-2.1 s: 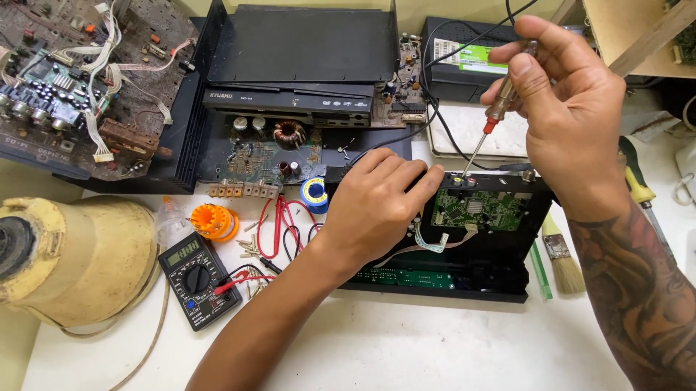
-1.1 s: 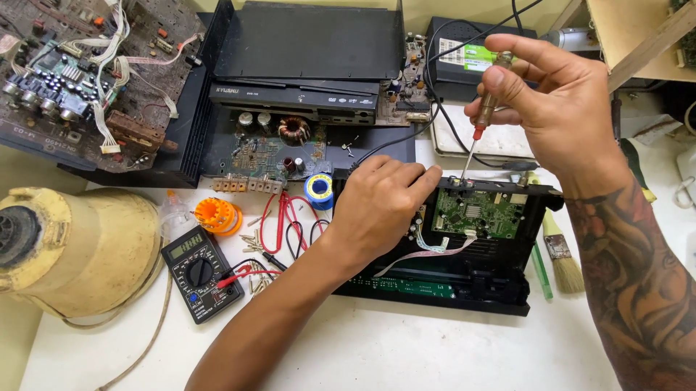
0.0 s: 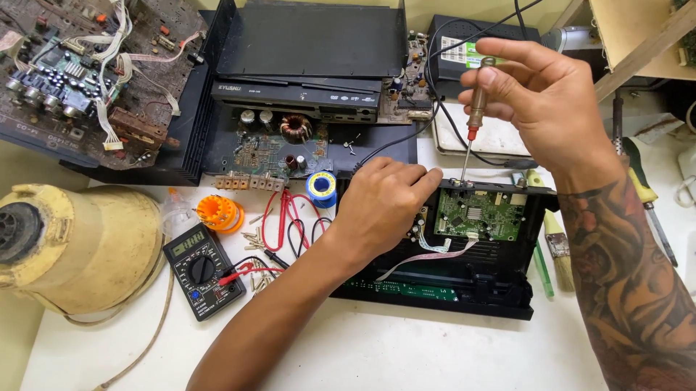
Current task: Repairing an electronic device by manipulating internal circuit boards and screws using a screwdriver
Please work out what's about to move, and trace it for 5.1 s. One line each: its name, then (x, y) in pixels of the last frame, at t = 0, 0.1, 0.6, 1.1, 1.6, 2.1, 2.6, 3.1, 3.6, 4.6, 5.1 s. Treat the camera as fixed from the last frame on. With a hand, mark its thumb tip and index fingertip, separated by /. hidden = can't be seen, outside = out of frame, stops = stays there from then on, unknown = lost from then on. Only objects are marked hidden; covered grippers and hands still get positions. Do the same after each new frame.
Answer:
clear-handled screwdriver with red collar: (475, 117) (477, 117) (474, 117) (469, 118) (459, 120) (453, 121) (449, 135) (450, 144) stops
open black set-top box with circuit boards: (440, 245) (440, 245) (438, 244) (435, 242) (433, 242) (434, 242) (439, 255) (439, 260) (439, 267) stops
left hand: (414, 185)/(432, 175) (415, 185)/(433, 174) (411, 186)/(431, 175) (403, 185)/(424, 176) (402, 185)/(420, 181) (393, 189)/(415, 185) (411, 199)/(424, 194) (420, 202)/(430, 193) (424, 204)/(445, 194) (431, 208)/(448, 196) (425, 207)/(448, 198)
right hand: (483, 74)/(476, 51) (489, 72)/(474, 53) (483, 75)/(473, 58) (466, 80)/(464, 63) (451, 86)/(452, 65) (450, 96)/(451, 68) (438, 117)/(441, 91) (439, 135)/(444, 104) (450, 136)/(447, 107) (448, 141)/(444, 107) (446, 140)/(442, 103)

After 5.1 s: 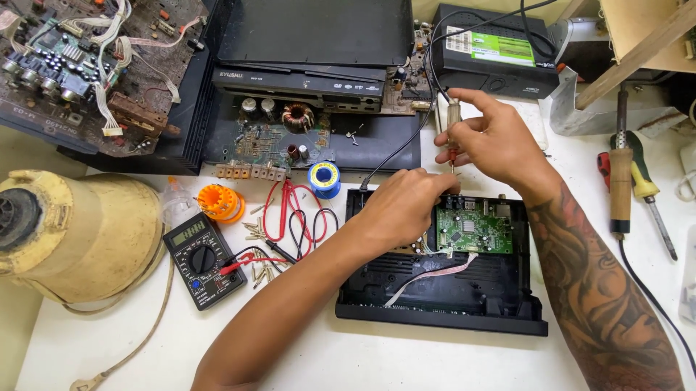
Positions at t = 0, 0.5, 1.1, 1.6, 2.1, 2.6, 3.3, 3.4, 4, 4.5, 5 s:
clear-handled screwdriver with red collar: (454, 135) (450, 133) (445, 133) (471, 105) (474, 174) (470, 172) (484, 222) (482, 227) (478, 225) (486, 230) (496, 208)
left hand: (429, 197)/(452, 189) (434, 201)/(447, 186) (436, 198)/(443, 194) (424, 198)/(442, 189) (423, 199)/(445, 182) (422, 196)/(440, 185) (393, 196)/(425, 187) (392, 197)/(423, 191) (393, 195)/(418, 193) (402, 197)/(427, 190) (407, 196)/(438, 185)
right hand: (451, 130)/(448, 93) (443, 135)/(442, 95) (434, 148)/(441, 96) (463, 121)/(462, 92) (468, 211)/(460, 188) (463, 202)/(456, 185) (478, 245)/(471, 221) (477, 241)/(471, 223) (469, 237)/(466, 219) (472, 247)/(469, 223) (474, 220)/(496, 203)

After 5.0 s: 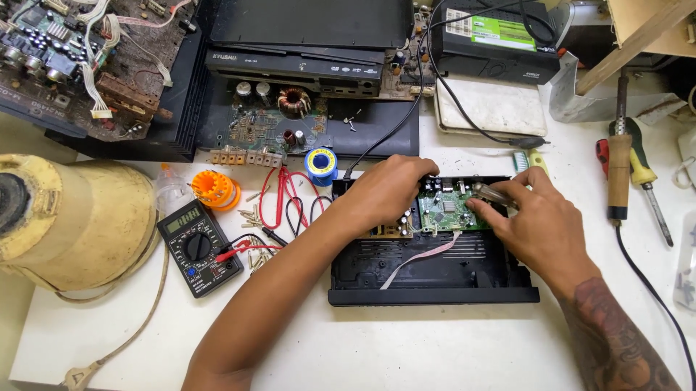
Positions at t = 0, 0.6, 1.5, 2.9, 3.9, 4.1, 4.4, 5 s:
clear-handled screwdriver with red collar: (493, 195) (524, 188) (513, 196) (570, 190) (475, 154) (471, 158) (466, 119) (373, 119)
open black set-top box with circuit boards: (430, 239) (426, 245) (436, 264) (435, 240) (428, 242) (428, 245) (432, 243) (435, 242)
left hand: (404, 183)/(435, 172) (389, 195)/(432, 173) (425, 193)/(417, 205) (430, 194)/(441, 162) (426, 196)/(426, 163) (427, 198)/(426, 169) (425, 193)/(421, 177) (422, 190)/(419, 177)
right hand: (471, 207)/(493, 191) (494, 192)/(505, 185) (487, 203)/(487, 199) (524, 171)/(539, 164) (451, 172)/(458, 178) (447, 178)/(476, 184) (455, 142)/(458, 153) (374, 133)/(373, 118)

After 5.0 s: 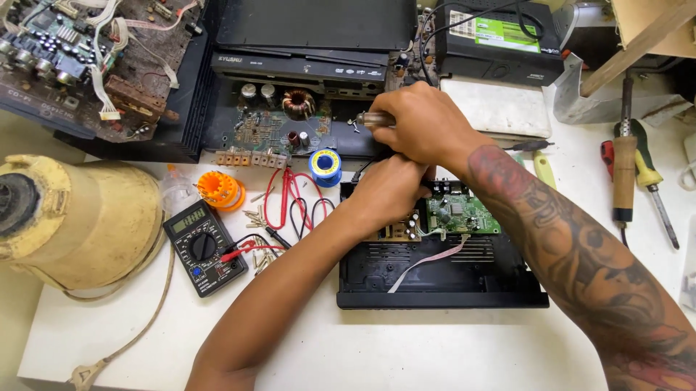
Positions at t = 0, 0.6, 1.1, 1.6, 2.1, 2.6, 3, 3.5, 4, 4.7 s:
clear-handled screwdriver with red collar: (377, 119) (463, 141) (492, 220) (492, 236) (553, 195) (528, 201) (527, 203) (529, 211) (530, 214) (528, 197)
left hand: (426, 190)/(423, 178) (422, 190)/(436, 180) (422, 190)/(437, 178) (420, 193)/(439, 187) (468, 240)/(480, 212) (468, 239)/(473, 232) (465, 230)/(473, 230) (468, 222)/(480, 195) (455, 204)/(448, 198) (427, 195)/(435, 198)
right hand: (378, 133)/(378, 119) (444, 161)/(446, 154) (476, 235)/(473, 211) (479, 253)/(493, 245) (517, 200)/(521, 188) (502, 208)/(507, 194) (503, 208)/(505, 197) (504, 222)/(500, 215) (501, 225)/(503, 224) (504, 203)/(490, 197)

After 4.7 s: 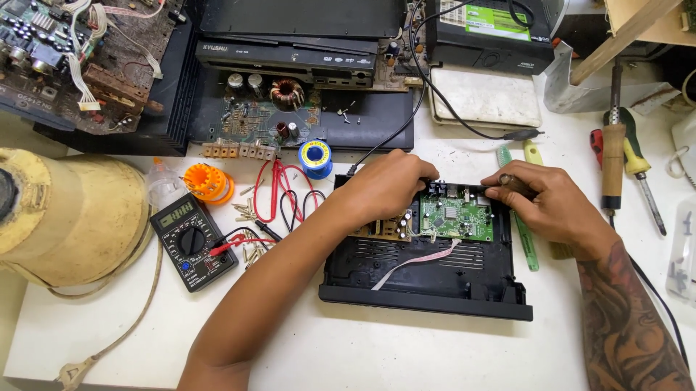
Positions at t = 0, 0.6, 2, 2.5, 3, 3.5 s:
clear-handled screwdriver with red collar: (518, 186) (514, 185) (521, 190) (515, 189) (515, 188) (521, 209)
left hand: (417, 185)/(426, 188) (437, 225)/(454, 213) (431, 243)/(463, 214) (429, 232)/(454, 205) (423, 217)/(429, 194) (428, 232)/(434, 220)
right hand: (494, 192)/(481, 186) (496, 193)/(481, 183) (497, 199)/(489, 181) (496, 199)/(482, 185) (495, 192)/(480, 179) (489, 216)/(493, 204)

